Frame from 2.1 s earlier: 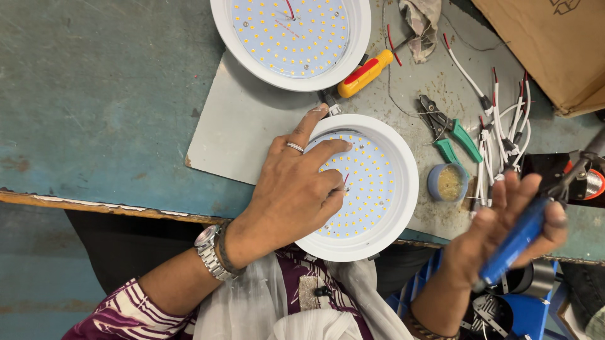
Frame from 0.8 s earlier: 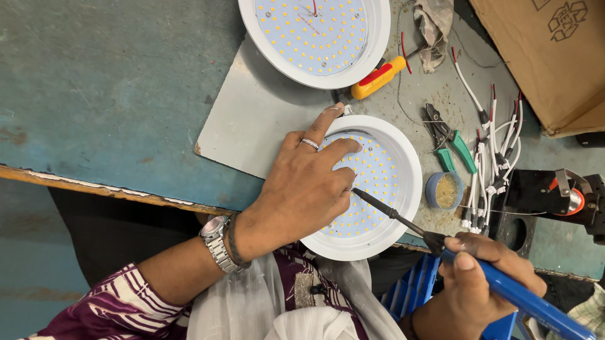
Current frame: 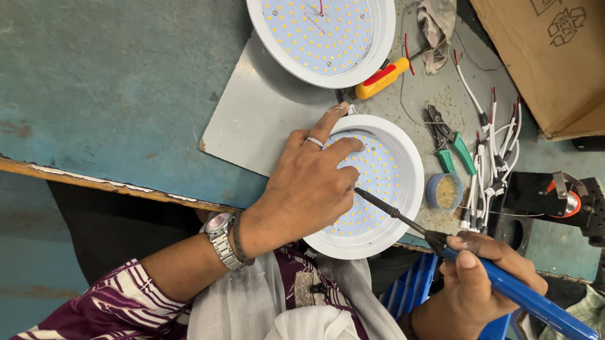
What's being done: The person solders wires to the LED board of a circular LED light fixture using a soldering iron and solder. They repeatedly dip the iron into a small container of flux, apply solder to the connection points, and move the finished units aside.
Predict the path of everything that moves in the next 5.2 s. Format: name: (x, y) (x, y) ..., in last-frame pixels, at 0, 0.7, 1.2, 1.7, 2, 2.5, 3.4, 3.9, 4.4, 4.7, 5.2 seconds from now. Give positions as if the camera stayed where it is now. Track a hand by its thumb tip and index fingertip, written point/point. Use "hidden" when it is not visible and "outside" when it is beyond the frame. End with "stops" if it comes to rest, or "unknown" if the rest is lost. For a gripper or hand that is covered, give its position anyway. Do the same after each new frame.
blue soldering iron: (467, 258) (479, 257) (444, 198) (456, 199) (428, 160) (420, 159) (428, 173) (497, 205) (487, 198) (510, 218) (467, 206)
round white LED light fixture: (354, 186) (354, 186) (356, 193) (340, 159) (334, 147) (342, 157) (351, 166) (357, 165) (356, 161) (357, 163) (359, 171)
small blue flux container: (444, 192) (444, 192) (444, 192) (444, 192) (444, 192) (444, 192) (444, 192) (444, 192) (440, 190) (457, 203) (404, 210)
left hand: (347, 187)/(345, 181) (346, 190)/(345, 183) (345, 202)/(346, 175) (306, 129)/(327, 98) (367, 106)/(379, 86) (345, 174)/(344, 169) (349, 187)/(352, 172) (361, 188)/(364, 177) (354, 165)/(355, 161) (351, 174)/(352, 175) (351, 181)/(349, 177)
right hand: (470, 251)/(502, 248) (491, 253)/(515, 251) (436, 224)/(454, 192) (442, 225)/(460, 195) (405, 182)/(432, 162) (389, 186)/(418, 163) (397, 194)/(428, 176) (473, 211)/(492, 202) (416, 200)/(475, 196) (433, 199)/(502, 211) (384, 228)/(460, 210)

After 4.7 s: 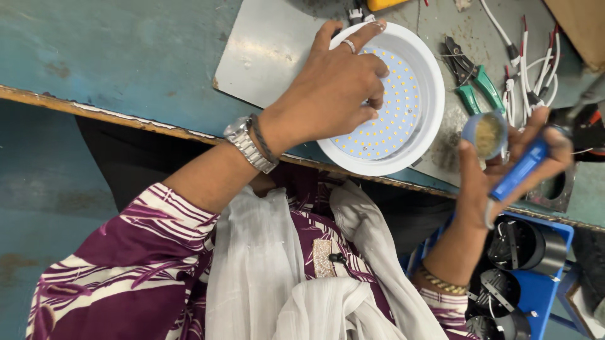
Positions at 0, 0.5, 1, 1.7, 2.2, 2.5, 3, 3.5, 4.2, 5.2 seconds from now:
blue soldering iron: (546, 144) (493, 124) (473, 112) (462, 111) (539, 147) (535, 140) (527, 191) (490, 177) (498, 178) (494, 171)
small blue flux container: (485, 136) (424, 137) (405, 131) (397, 125) (468, 134) (470, 127) (459, 126) stops
left hand: (368, 112)/(369, 113) (368, 115)/(366, 113) (371, 116)/(370, 115) (370, 116)/(368, 112) (369, 113)/(361, 115) (364, 110)/(356, 115) (363, 108)/(356, 113) (365, 107)/(362, 110) (363, 105)/(363, 106) (362, 102)/(364, 104)
right hand: (459, 139)/(537, 136) (405, 164)/(485, 127) (393, 160)/(460, 122) (383, 156)/(448, 121) (438, 157)/(526, 151) (448, 147)/(524, 146) (534, 198)/(556, 180) (495, 172)/(516, 167) (503, 169)/(528, 167) (499, 162)/(523, 158)

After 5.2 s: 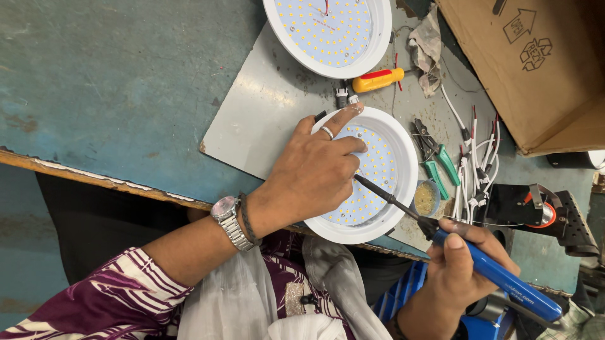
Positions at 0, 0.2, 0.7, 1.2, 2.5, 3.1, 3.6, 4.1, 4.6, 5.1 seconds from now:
blue soldering iron: (454, 244) (452, 244) (462, 248) (491, 248) hidden hidden (412, 208) (392, 200) (431, 207) (404, 183)
round white LED light fixture: (327, 16) (327, 16) (327, 16) (327, 16) (327, 16) (327, 16) (327, 16) (327, 16) (330, 74) (344, 179)
right hand: (458, 237)/(477, 234) (454, 237)/(463, 234) (467, 242)/(491, 243) (513, 269)/(513, 255) (370, 100)/(378, 100) (370, 95)/(380, 96) (405, 193)/(420, 185) (373, 212)/(391, 196) (415, 226)/(428, 206) (355, 207)/(404, 189)

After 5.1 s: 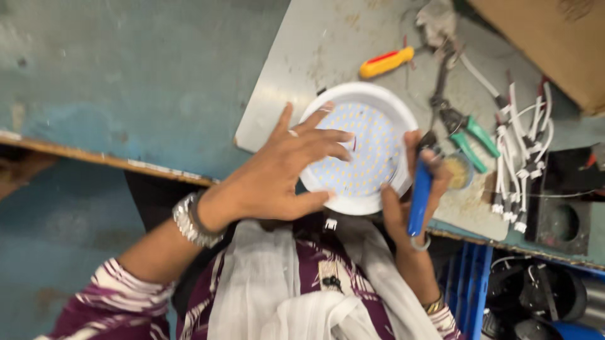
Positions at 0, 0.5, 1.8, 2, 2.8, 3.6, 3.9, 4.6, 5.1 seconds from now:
blue soldering iron: (428, 151) (403, 172) (510, 187) (507, 175) (524, 173) (452, 145) (448, 146) (479, 147) (536, 156)
round white LED light fixture: (359, 148) (347, 160) (352, 152) (357, 151) (362, 151) (352, 157) stops
small blue flux container: (455, 173) (455, 173) (455, 173) (455, 173) (456, 171) (395, 172) (392, 172) (411, 166) (459, 153)
left hand: (322, 193)/(332, 164) (339, 162)/(338, 153) (353, 155)/(346, 155) (360, 153)/(354, 152) (361, 150)/(364, 149) (359, 165)/(360, 159) (359, 164)/(360, 159) (359, 162)/(359, 159) (353, 161)/(350, 164)
right hand: (384, 183)/(427, 155) (368, 199)/(395, 178) (450, 187)/(513, 178) (443, 181)/(504, 169) (439, 196)/(520, 170) (396, 204)/(440, 153) (394, 205)/(435, 156) (414, 200)/(471, 156) (457, 174)/(537, 160)

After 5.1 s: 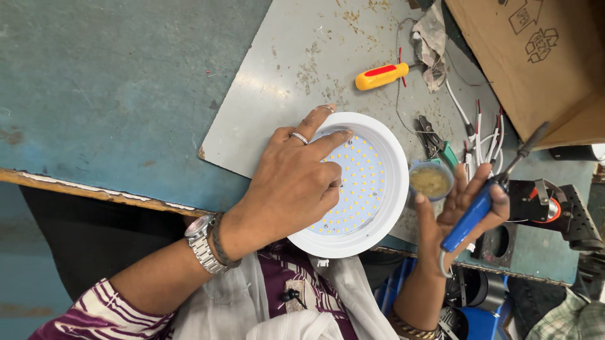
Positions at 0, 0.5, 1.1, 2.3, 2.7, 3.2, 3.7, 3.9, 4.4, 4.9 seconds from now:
blue soldering iron: (492, 192) (493, 256) (458, 246) (484, 237) (498, 221) (503, 214) (515, 259) (472, 245) (463, 238) (470, 240)
right hand: (420, 197)/(493, 196) (513, 263)/(520, 259) (465, 239)/(487, 245) (490, 227)/(490, 225) (503, 209)/(500, 209) (509, 201)/(506, 200) (531, 254)/(534, 246) (488, 241)/(501, 237) (474, 231)/(494, 227) (485, 234)/(501, 230)

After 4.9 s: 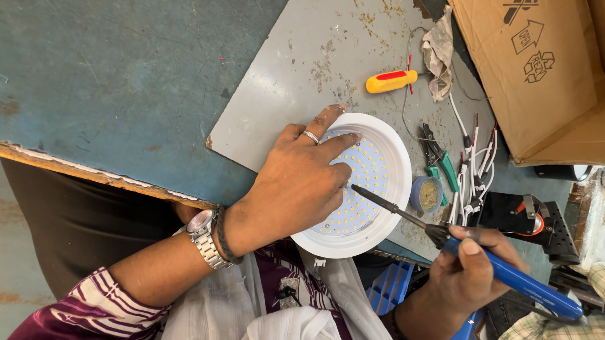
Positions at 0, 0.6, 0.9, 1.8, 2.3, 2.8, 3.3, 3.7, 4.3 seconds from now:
blue soldering iron: (463, 250) (450, 218) (461, 223) (424, 165) (423, 175) (475, 212) (480, 198) (513, 262) (458, 231)
round white LED light fixture: (342, 185) (342, 185) (335, 178) (337, 162) (337, 164) (345, 171) (360, 186) (365, 196) (361, 205)
small blue flux container: (426, 195) (426, 195) (426, 195) (426, 195) (426, 195) (426, 195) (432, 195) (463, 229) (398, 238)
left hand: (333, 185)/(333, 179) (332, 244)/(332, 201) (305, 214)/(295, 186) (346, 174)/(346, 168) (338, 169)/(344, 171) (343, 182)/(340, 183) (356, 199)/(359, 198) (362, 208)/(358, 202) (359, 210)/(361, 209)
right hand: (479, 245)/(493, 242) (473, 233)/(459, 211) (478, 248)/(468, 217) (385, 186)/(419, 166) (388, 193)/(426, 180) (416, 212)/(473, 209) (415, 196)/(474, 199) (439, 234)/(526, 246) (378, 255)/(453, 239)

